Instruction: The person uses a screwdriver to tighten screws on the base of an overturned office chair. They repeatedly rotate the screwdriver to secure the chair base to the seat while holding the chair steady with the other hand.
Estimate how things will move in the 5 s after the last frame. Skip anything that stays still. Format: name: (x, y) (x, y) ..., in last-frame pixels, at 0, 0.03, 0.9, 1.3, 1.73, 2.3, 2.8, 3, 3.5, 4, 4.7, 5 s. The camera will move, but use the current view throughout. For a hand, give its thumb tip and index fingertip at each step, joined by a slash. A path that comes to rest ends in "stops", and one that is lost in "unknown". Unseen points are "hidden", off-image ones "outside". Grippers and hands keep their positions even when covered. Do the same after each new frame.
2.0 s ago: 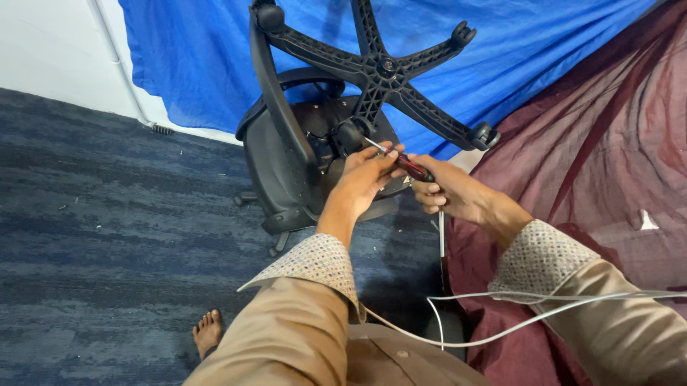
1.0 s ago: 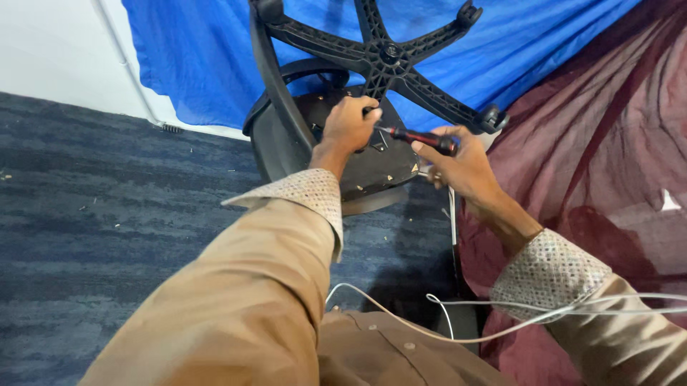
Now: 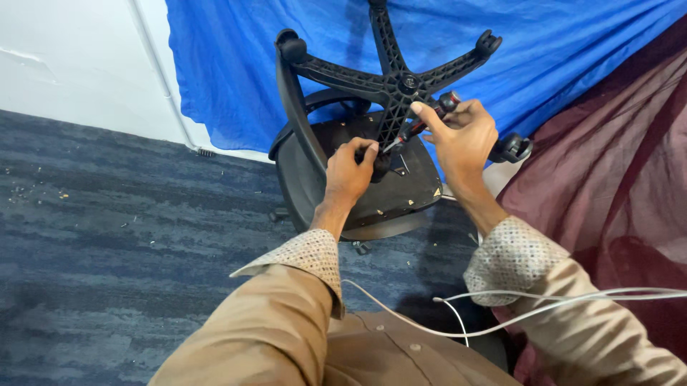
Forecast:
red and black screwdriver: (419, 125) (419, 125) (407, 111) (398, 126) (397, 124) (400, 122) (405, 120) (411, 120) (403, 120) (402, 118) (400, 131) (399, 130)
left hand: (373, 146)/(371, 144) (374, 147)/(371, 144) (418, 120)/(404, 109) (406, 114)/(404, 128) (404, 118)/(405, 130) (400, 121)/(397, 130) (417, 131)/(392, 126) (419, 131)/(409, 132) (414, 132)/(396, 126) (405, 124)/(410, 136) (413, 138)/(410, 139) (422, 141)/(399, 132)
right hand: (418, 103)/(443, 109) (419, 105)/(443, 104) (408, 97)/(426, 83) (411, 99)/(406, 80) (400, 96)/(399, 89) (394, 104)/(405, 96) (398, 105)/(410, 92) (397, 99)/(401, 86) (388, 104)/(409, 93) (409, 104)/(396, 89) (397, 109)/(391, 91) (389, 122)/(405, 101)

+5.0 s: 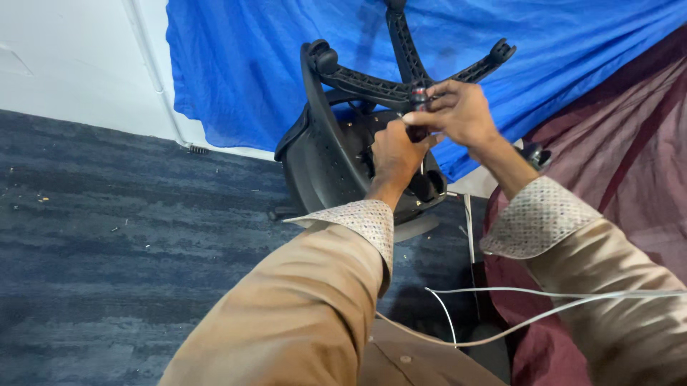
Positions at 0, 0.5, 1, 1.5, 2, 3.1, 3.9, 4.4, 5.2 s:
red and black screwdriver: (419, 127) (407, 117) (405, 114) (406, 119) (414, 115) (433, 113) (433, 119) stops
left hand: (441, 137)/(417, 129) (419, 124)/(413, 124) (416, 116)/(408, 115) (416, 127)/(405, 126) (431, 128)/(412, 131) (445, 133)/(423, 137) (437, 134)/(424, 133) (441, 134)/(423, 133) (438, 133)/(430, 137)
right hand: (412, 118)/(425, 98) (407, 100)/(403, 82) (411, 96)/(396, 87) (410, 97)/(396, 89) (403, 106)/(415, 88) (421, 98)/(421, 93) (421, 104)/(438, 97) (424, 104)/(439, 94) (434, 94)/(425, 90)

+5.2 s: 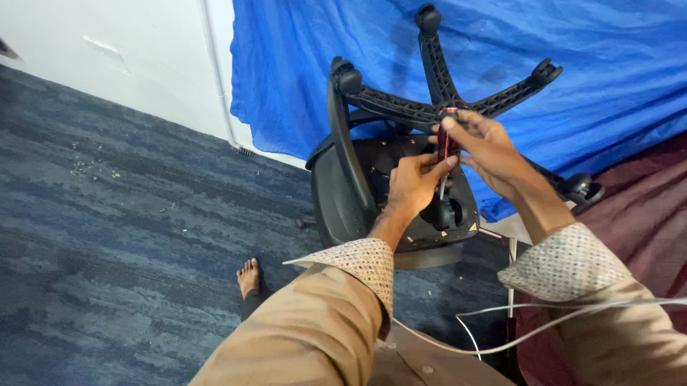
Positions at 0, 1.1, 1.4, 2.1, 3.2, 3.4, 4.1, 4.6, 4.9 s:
left hand: (454, 161)/(448, 164) (456, 167)/(439, 168) (455, 161)/(450, 166) (458, 167)/(436, 161) (451, 164)/(433, 156) (456, 160)/(435, 158) (449, 160)/(441, 158) (462, 166)/(443, 163) (454, 165)/(453, 167)
right hand: (449, 122)/(443, 118) (437, 133)/(454, 124) (450, 133)/(442, 121) (445, 131)/(456, 128) (439, 133)/(442, 118) (433, 133)/(443, 120) (448, 123)/(448, 116) (441, 133)/(451, 126) (454, 137)/(442, 126)

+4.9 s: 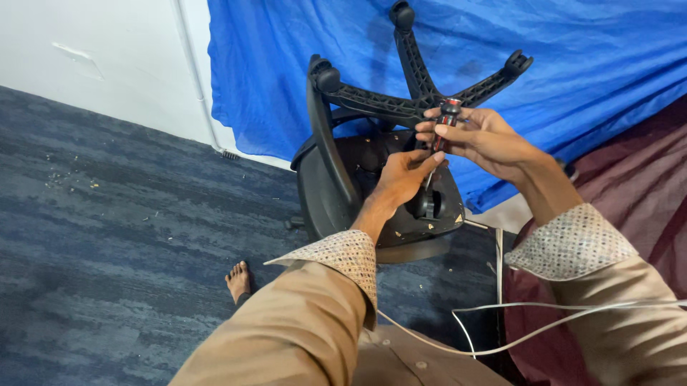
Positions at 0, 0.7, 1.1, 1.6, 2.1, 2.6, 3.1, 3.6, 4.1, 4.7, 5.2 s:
red and black screwdriver: (439, 142) (435, 141) (432, 140) (428, 141) (431, 141) (463, 123) (548, 151) (502, 179) (469, 200) (468, 218) (449, 245)
black office chair with five-legged wheeled base: (430, 109) (430, 109) (430, 109) (430, 109) (430, 109) (437, 112) (439, 110) (440, 109) (447, 119) (440, 119) (443, 124)
left hand: (443, 157)/(442, 159) (441, 159)/(427, 160) (433, 154)/(436, 158) (427, 150)/(426, 152) (433, 152)/(431, 153) (452, 205)/(435, 188) (406, 197)/(414, 182) (349, 150)/(349, 125) (375, 149)/(370, 127) (434, 198)/(436, 204) (425, 207)/(427, 213)
right hand: (441, 128)/(429, 118) (435, 133)/(436, 125) (440, 126)/(429, 121) (437, 121)/(424, 116) (436, 115)/(423, 116) (468, 88)/(475, 86) (545, 97)/(548, 103) (478, 181)/(485, 181) (448, 207)/(449, 203) (443, 191)/(440, 198) (422, 196)/(421, 211)

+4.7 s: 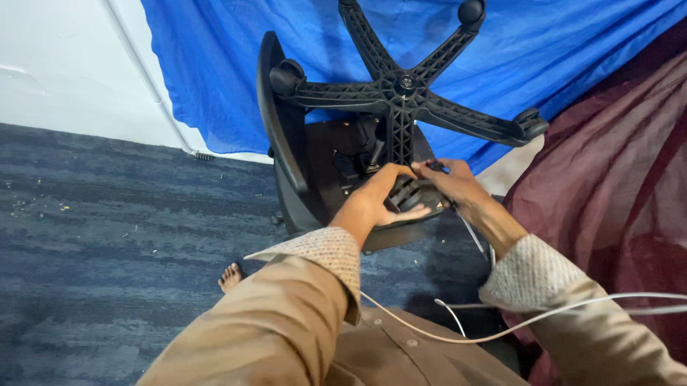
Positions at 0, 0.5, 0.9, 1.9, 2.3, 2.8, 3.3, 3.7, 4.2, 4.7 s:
red and black screwdriver: (445, 188) (429, 218) (427, 194) (375, 119) (370, 118) (372, 123) (368, 124) (369, 119) (363, 125) (364, 120)
black office chair with five-legged wheeled base: (403, 89) (406, 94) (397, 110) (381, 101) stops
left hand: (409, 172)/(412, 177) (400, 182)/(404, 188) (361, 190)/(358, 194) (362, 173)/(338, 161) (377, 135)/(362, 124) (380, 140)/(364, 127) (378, 141)/(360, 130) (373, 132)/(358, 121) (369, 141)/(360, 135) (372, 138)/(358, 132)
right hand: (417, 164)/(417, 171) (397, 171)/(399, 186) (392, 157)/(392, 160) (379, 89)/(383, 71) (370, 101)/(372, 74) (361, 104)/(379, 87) (357, 111)/(375, 91) (370, 113)/(371, 88) (362, 108)/(352, 80) (353, 110)/(356, 91)

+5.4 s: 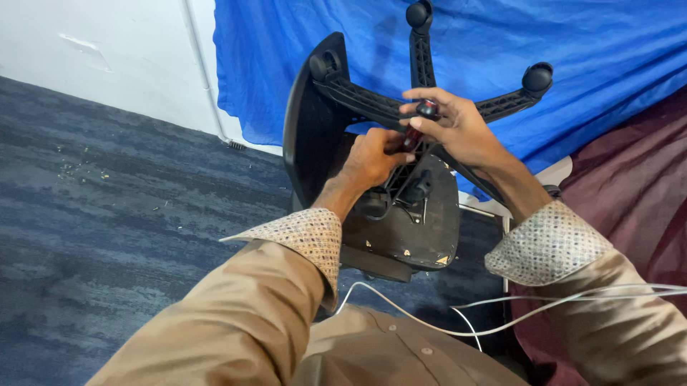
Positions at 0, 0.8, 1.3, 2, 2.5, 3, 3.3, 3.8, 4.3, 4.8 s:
left hand: (414, 157)/(408, 141) (416, 157)/(392, 138) (417, 161)/(397, 136) (418, 154)/(403, 141) (420, 157)/(401, 140) (413, 152)/(389, 126) (417, 154)/(407, 139) (415, 148)/(403, 139) stops
right hand: (415, 122)/(411, 98) (405, 123)/(419, 99) (406, 117)/(410, 101) (408, 119)/(426, 96) (406, 118)/(423, 105) (406, 121)/(414, 93) (408, 118)/(411, 94) (412, 118)/(422, 100) (410, 117)/(417, 106) (404, 118)/(419, 100)

